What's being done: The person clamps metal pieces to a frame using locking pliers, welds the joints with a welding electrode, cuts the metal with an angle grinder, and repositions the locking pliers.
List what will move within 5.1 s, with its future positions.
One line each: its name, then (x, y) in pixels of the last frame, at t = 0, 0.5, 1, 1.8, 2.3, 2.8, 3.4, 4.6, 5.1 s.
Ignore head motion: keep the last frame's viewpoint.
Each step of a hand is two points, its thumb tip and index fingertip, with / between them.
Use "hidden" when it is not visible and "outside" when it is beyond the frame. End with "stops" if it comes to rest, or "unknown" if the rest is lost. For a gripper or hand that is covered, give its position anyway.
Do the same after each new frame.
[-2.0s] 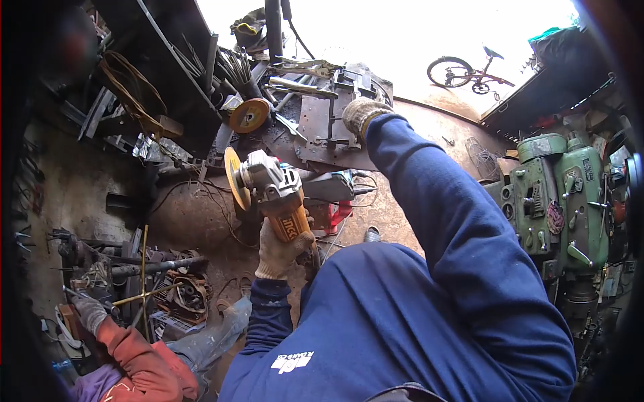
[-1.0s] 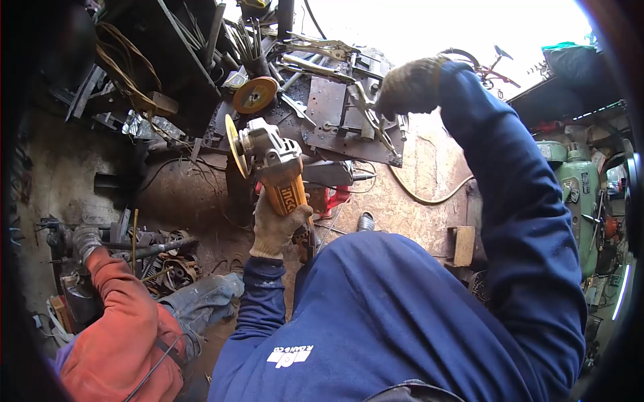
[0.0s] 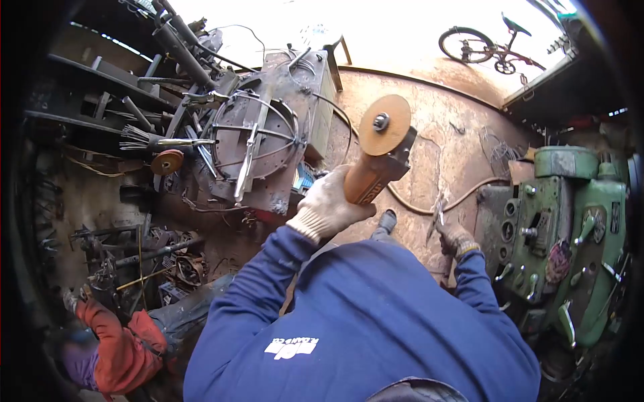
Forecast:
orange angle grinder: (379, 159) (347, 110) (306, 109) hidden hidden (328, 122) stops
locking pliers with red tip: (437, 214) (463, 221) (464, 162) (429, 80) (367, 54) (287, 53) (219, 85) (210, 89) (217, 71)
left hand: (372, 209)/(353, 177) (354, 136)/(333, 129) (327, 127)/(319, 138) (306, 98)/(302, 112) (310, 111)/(305, 125) (337, 123)/(326, 133) (228, 82)/(204, 81) (231, 87)/(227, 95) (233, 95)/(233, 90)
right hand: (436, 227)/(438, 234) (460, 230)/(463, 239) (465, 165)/(471, 173) (437, 78)/(438, 80) (381, 47)/(378, 49) (308, 36)/(300, 39) (231, 76)/(225, 75) (222, 82)/(219, 62) (208, 83)/(211, 65)

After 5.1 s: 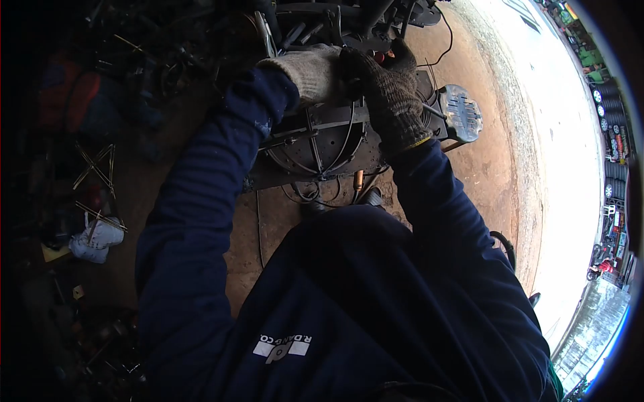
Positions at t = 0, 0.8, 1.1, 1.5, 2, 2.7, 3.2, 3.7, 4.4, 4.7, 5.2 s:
orange angle grinder: (358, 179) (358, 179) (358, 179) (358, 179) (360, 187) (362, 199) (348, 271) (184, 351) (74, 184) (95, 156) (132, 161)
locking pliers with red tip: (374, 57) (367, 83) (357, 92) stops
left hand: (346, 91)/(356, 84) (360, 93)/(355, 81) (355, 84)/(346, 67) (188, 108)/(192, 97) (246, 286)/(242, 280) (195, 214)/(194, 218) (212, 240)/(220, 232) (209, 340)/(239, 314) (111, 210)/(138, 185) (104, 188)/(142, 167) (148, 185)/(170, 168)
right hand: (351, 53)/(383, 40) (373, 62)/(385, 62) (412, 69)/(416, 71) (432, 157)/(432, 162) (355, 180)/(363, 176) (352, 241)/(355, 243) (303, 292)/(317, 292) (213, 315)/(236, 317) (126, 219)/(136, 197) (131, 188)/(140, 179) (143, 176)/(171, 152)

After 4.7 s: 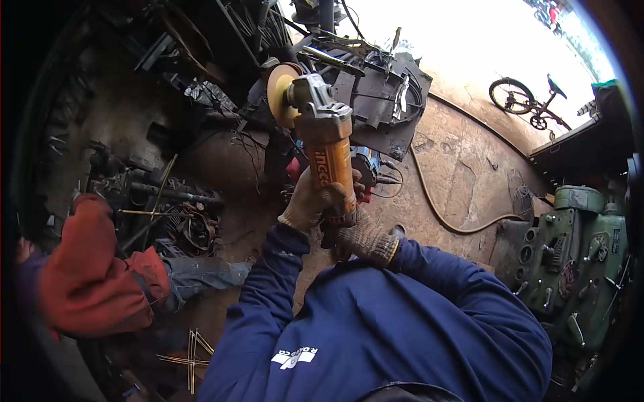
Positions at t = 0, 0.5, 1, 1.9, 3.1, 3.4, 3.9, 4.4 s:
orange angle grinder: (324, 141) (341, 156) (359, 141) (358, 129) (357, 132) (357, 127) (359, 125) (359, 122)
left hand: (345, 187)/(351, 159) (346, 205)/(343, 185) (361, 209)/(341, 188) (363, 197)/(346, 171) (360, 202)/(343, 174) (361, 197)/(342, 170) (362, 194)/(343, 168) (364, 186)/(344, 164)
right hand: (325, 233)/(324, 220) (340, 192)/(336, 167) (339, 170)/(348, 155) (339, 157)/(347, 142) (340, 159)/(347, 140) (339, 160)/(346, 144) (340, 159)/(346, 146) (339, 154)/(350, 139)

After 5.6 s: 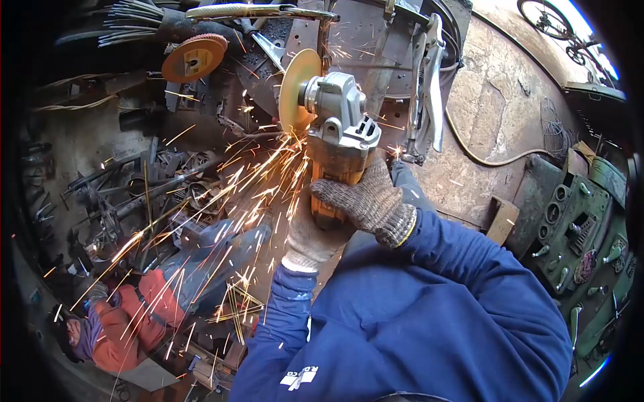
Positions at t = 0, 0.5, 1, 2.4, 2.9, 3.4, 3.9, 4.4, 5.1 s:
orange angle grinder: (338, 139) (339, 138) (333, 151) (339, 139) stops

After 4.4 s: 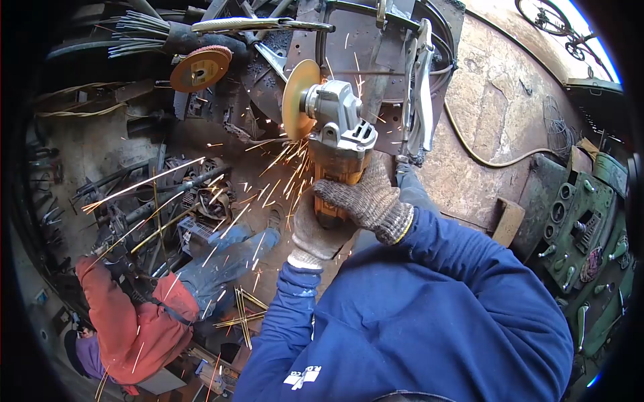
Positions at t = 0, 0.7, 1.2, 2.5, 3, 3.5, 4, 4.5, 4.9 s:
orange angle grinder: (338, 144) (339, 144) (317, 179) (543, 120) (459, 81) (437, 66) (442, 60) (448, 52) hidden
left hand: (360, 217)/(328, 183) (361, 218)/(328, 187) (357, 240)/(325, 205) (509, 189)/(498, 177) (486, 146)/(468, 145) (441, 254)/(419, 258) (458, 254)/(442, 259) (402, 223)/(397, 226) (350, 83)/(359, 83)
right hand: (314, 190)/(326, 150) (315, 191)/(326, 153) (302, 241)/(292, 187) (574, 122)/(545, 94) (456, 91)/(468, 90) (406, 40)/(410, 27) (404, 32)/(406, 23) (449, 32)/(449, 26) (455, 68)/(459, 20)

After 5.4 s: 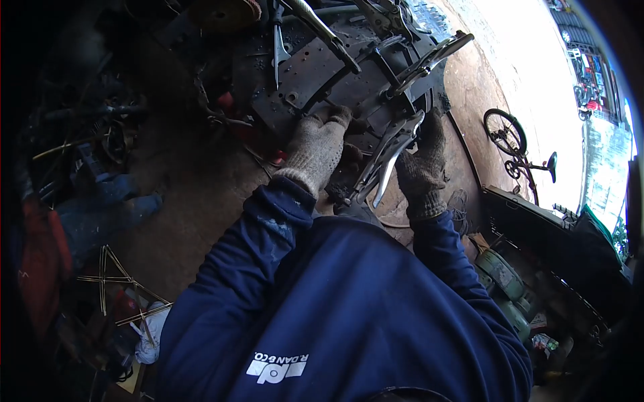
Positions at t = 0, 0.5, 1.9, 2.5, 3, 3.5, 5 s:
black welding electrode holder: hidden hidden hidden hidden (419, 53) (406, 47) (393, 58)
right hand: (386, 140)/(428, 111) (397, 141)/(446, 118) outside unknown

